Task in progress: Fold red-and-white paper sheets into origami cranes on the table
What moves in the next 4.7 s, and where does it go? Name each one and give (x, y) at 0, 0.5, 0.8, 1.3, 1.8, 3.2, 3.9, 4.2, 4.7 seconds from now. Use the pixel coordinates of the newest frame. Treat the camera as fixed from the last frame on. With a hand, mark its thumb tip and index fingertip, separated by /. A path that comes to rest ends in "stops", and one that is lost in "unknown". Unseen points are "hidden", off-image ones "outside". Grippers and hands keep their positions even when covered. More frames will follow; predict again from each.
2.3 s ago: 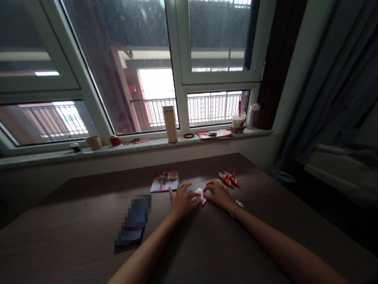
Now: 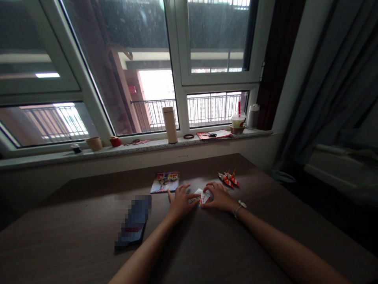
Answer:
right hand: (202, 207)/(203, 193) (204, 202)/(205, 192) (204, 200)/(206, 192) (206, 193)/(206, 192) (206, 190)/(206, 191) (202, 206)/(205, 193) (203, 202)/(206, 193) (204, 198)/(206, 193) (206, 191)/(207, 191)

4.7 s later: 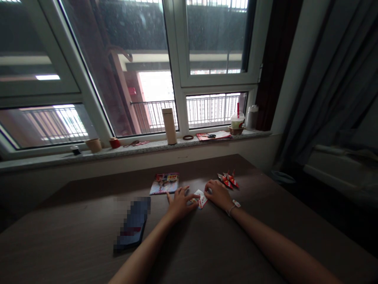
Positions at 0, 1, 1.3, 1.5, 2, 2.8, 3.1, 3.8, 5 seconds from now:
right hand: (205, 192)/(206, 192) (204, 192)/(205, 191) (205, 192)/(205, 191) (205, 192)/(203, 191) (203, 194)/(201, 192) (202, 195)/(200, 197) (203, 196)/(200, 198) (201, 202)/(202, 201) (201, 197)/(201, 199)

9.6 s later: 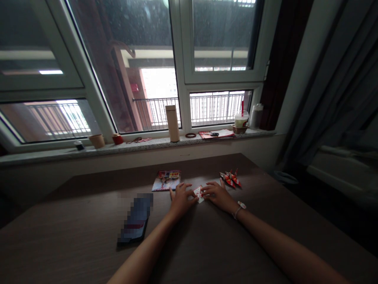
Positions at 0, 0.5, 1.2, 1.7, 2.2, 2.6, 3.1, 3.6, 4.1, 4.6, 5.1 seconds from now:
right hand: (204, 196)/(200, 197) (204, 197)/(200, 198) (206, 198)/(200, 198) (207, 195)/(200, 198) (205, 195)/(201, 197) (204, 196)/(201, 197) (205, 196)/(202, 194) (205, 198)/(204, 197) (203, 200)/(204, 198) (204, 191)/(203, 191) (203, 191)/(204, 190)

